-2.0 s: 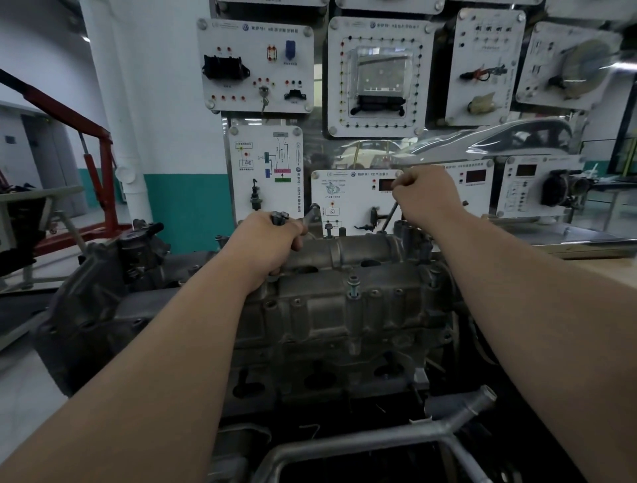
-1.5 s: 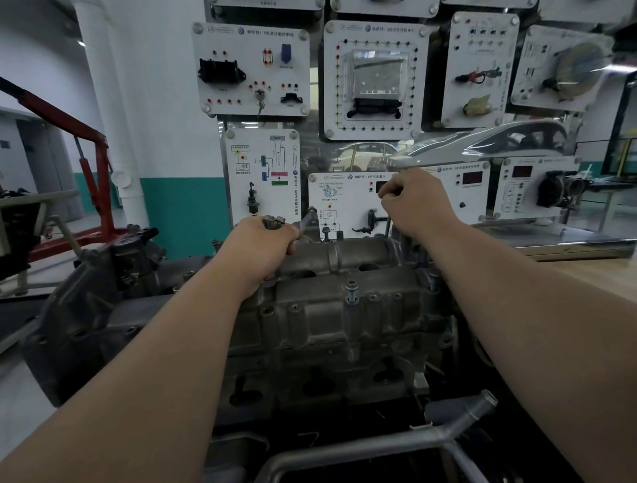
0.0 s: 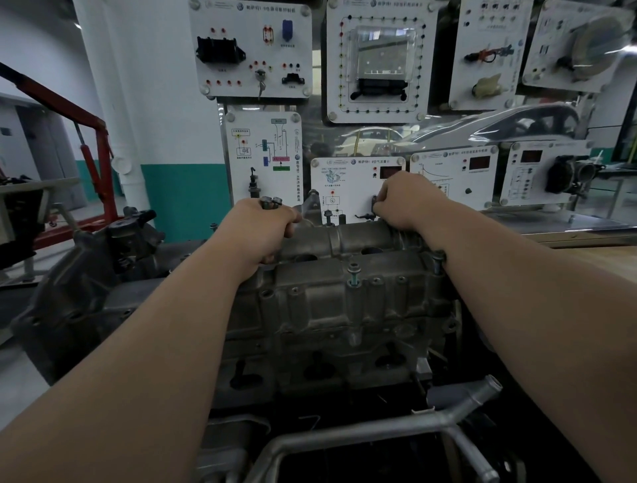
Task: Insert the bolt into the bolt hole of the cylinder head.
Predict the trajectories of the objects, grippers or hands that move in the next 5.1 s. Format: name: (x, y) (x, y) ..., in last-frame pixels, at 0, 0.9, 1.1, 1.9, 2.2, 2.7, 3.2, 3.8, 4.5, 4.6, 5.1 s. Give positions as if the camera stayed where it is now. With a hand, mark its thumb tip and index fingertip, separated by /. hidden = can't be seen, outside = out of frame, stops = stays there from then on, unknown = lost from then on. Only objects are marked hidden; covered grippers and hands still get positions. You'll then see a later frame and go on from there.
long steel bolt: (275, 202) (230, 216) (215, 221) (262, 260) (260, 277) (265, 282) (264, 273) hidden hidden hidden hidden
long steel bolt: (266, 202) hidden hidden (157, 262) (164, 266) (183, 276) (181, 270) (181, 270) hidden hidden hidden
left hand: (292, 212)/(298, 224) (241, 206)/(251, 217) (210, 223)/(224, 232) (157, 237)/(152, 209) (164, 239)/(162, 210) (189, 262)/(182, 252) (187, 273)/(171, 255) (186, 275)/(170, 253) (523, 436)/(500, 350) outside/(615, 392) outside/(623, 373)
right hand: (380, 203)/(383, 206) (250, 194)/(247, 201) (211, 221)/(209, 217) (253, 220)/(250, 215) (243, 251)/(243, 251) (255, 266)/(243, 259) (244, 266)/(251, 255) (254, 269)/(250, 255) (538, 378)/(523, 383) outside outside

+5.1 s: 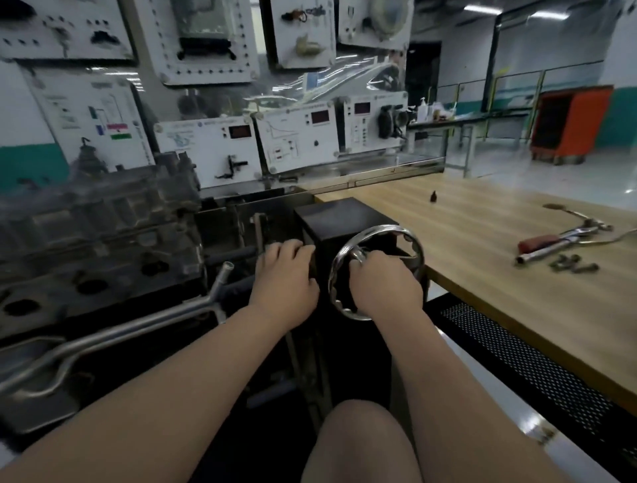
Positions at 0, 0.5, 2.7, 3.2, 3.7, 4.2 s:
left hand: (313, 275)/(310, 241) (280, 246)/(271, 229) (411, 323)/(419, 296) (486, 342)/(491, 309) (501, 296)/(496, 273) (525, 297)/(519, 282)
right hand: (363, 263)/(367, 281) (351, 265)/(357, 277) (440, 291)/(441, 291) (493, 296)/(496, 279) (535, 258)/(567, 245) (540, 250)/(542, 265)

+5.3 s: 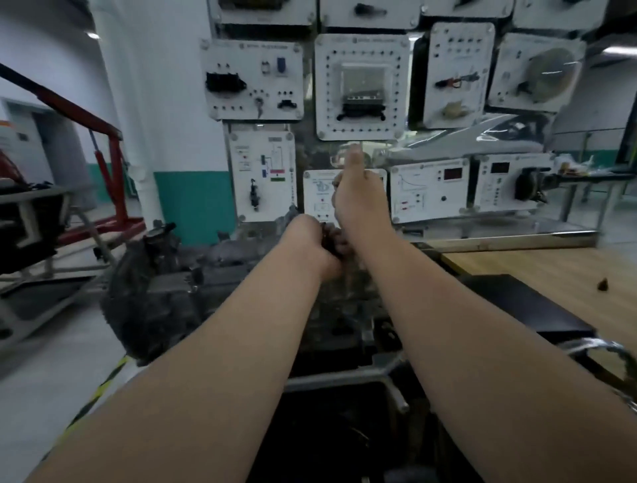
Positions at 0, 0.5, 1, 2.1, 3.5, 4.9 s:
left hand: (326, 222)/(334, 219) (268, 224)/(270, 235) (267, 226)/(268, 235) (265, 222)/(265, 231) (310, 224)/(308, 235) (303, 216)/(300, 229)
right hand: (348, 146)/(334, 195) (336, 230)/(340, 241) (296, 246)/(305, 247) (300, 254)/(316, 249) (352, 241)/(355, 245) (352, 246)/(350, 245)

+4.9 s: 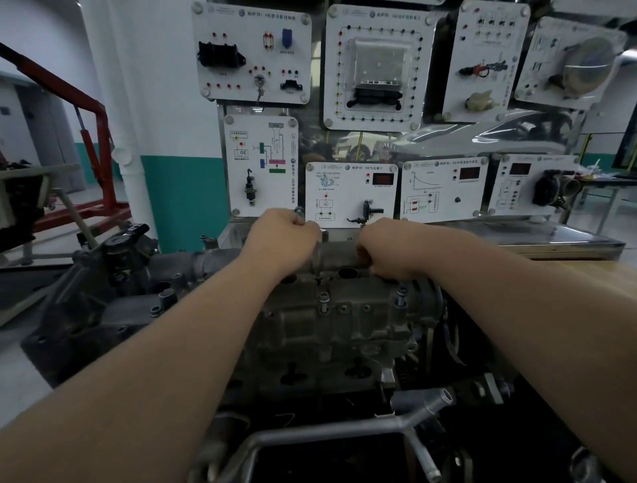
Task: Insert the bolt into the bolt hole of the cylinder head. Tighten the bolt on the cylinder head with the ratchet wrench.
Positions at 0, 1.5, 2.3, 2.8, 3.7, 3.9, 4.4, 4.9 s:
left hand: (313, 223)/(308, 240) (176, 220)/(192, 215) (197, 258)/(197, 253) (211, 274)/(183, 271) (203, 269)/(188, 269) (201, 278)/(191, 278) (535, 309)/(541, 307) outside
right hand: (371, 262)/(369, 261) (247, 261)/(247, 262) (240, 264)/(257, 256) (245, 259)/(256, 256) (246, 265)/(264, 260) (254, 264)/(278, 262) (545, 249)/(567, 307) outside

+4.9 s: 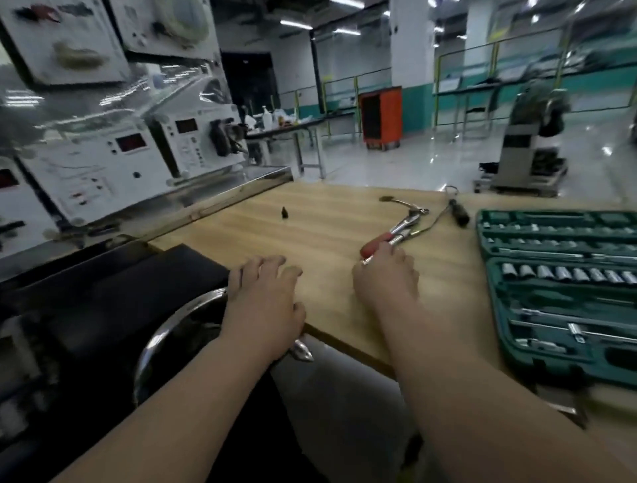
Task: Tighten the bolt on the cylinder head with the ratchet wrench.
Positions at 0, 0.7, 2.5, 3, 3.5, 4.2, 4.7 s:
left hand: (301, 295)/(301, 262) (378, 285)/(369, 284) outside outside outside outside outside
right hand: (365, 261)/(387, 245) (387, 244)/(402, 229) unknown

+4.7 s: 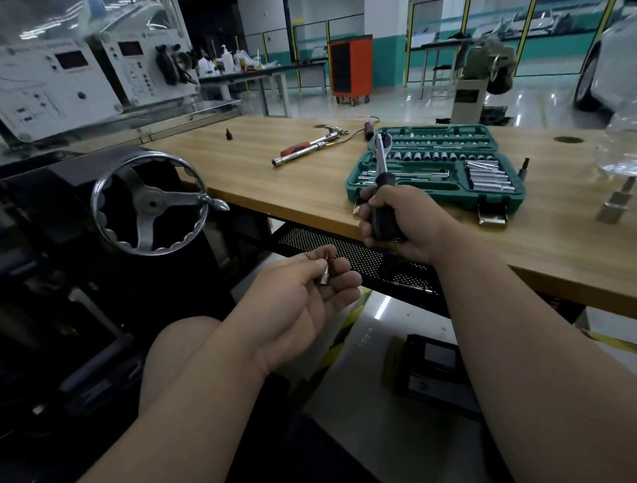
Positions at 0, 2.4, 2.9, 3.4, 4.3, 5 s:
ratchet wrench with dark grip: (383, 186) hidden (429, 162) outside outside outside
bit socket with dark tip: (524, 168) hidden hidden hidden outside outside

